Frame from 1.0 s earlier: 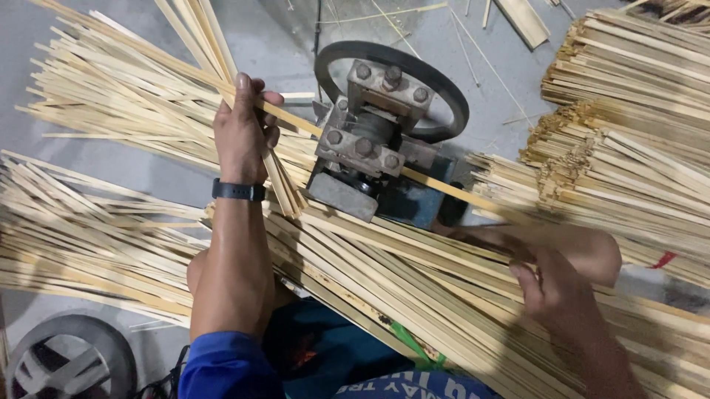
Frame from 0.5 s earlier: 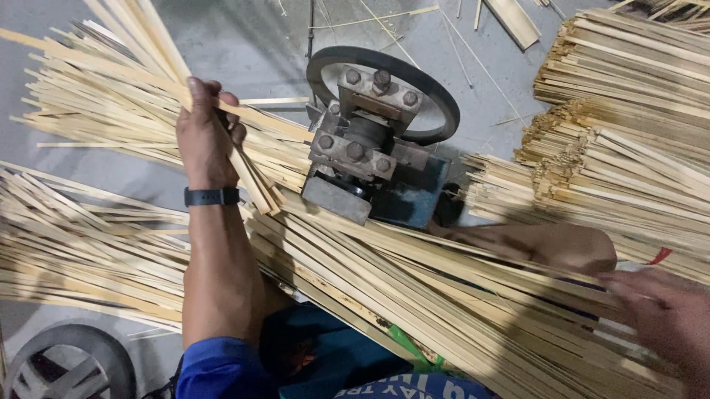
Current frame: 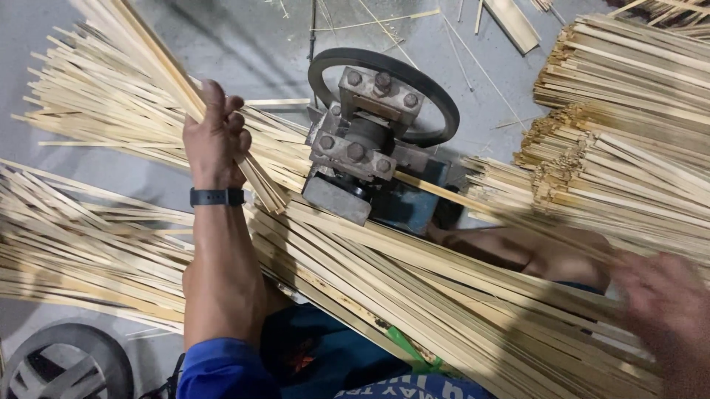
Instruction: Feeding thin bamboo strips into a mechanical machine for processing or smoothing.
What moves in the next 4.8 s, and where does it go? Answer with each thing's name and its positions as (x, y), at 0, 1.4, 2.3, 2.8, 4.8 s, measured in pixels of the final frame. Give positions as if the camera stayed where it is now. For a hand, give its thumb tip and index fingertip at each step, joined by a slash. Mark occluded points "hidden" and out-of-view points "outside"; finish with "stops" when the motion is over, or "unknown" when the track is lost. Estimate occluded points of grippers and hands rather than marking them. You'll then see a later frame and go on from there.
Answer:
bunch of bamboo strips: (189, 98) (107, 97) (219, 96) (210, 93) (192, 103)
thin pale bamboo strip: hidden (533, 235) (277, 124) (142, 68) hidden
thin golden bamboo strip: hidden hidden hidden (465, 277) (132, 82)
left hand: (206, 82)/(219, 102) (105, 93)/(155, 99) (228, 86)/(246, 100) (214, 84)/(234, 97) (179, 84)/(213, 92)
right hand: (608, 285)/(606, 256) (658, 284)/(655, 293) (517, 298)/(519, 286) (509, 308)/(512, 295) unknown

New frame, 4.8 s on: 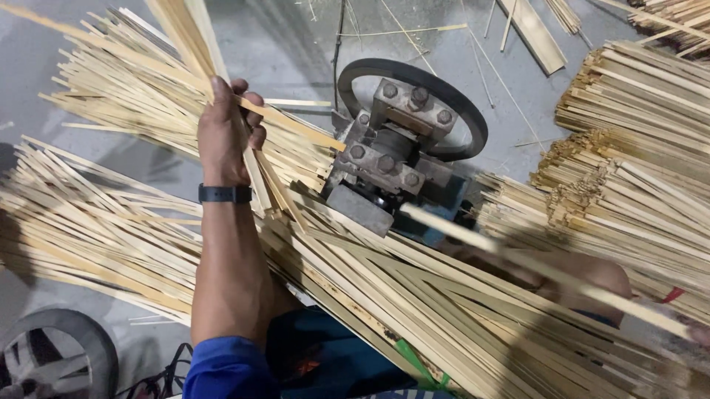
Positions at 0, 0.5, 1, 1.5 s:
bunch of bamboo strips: (222, 98) (207, 102) (259, 102) (245, 103)
thin pale bamboo strip: hidden (528, 237) (341, 134) (196, 65)
left hand: (212, 79)/(243, 89) (219, 81)/(233, 103) (270, 83)/(283, 100) (243, 79)/(259, 92)

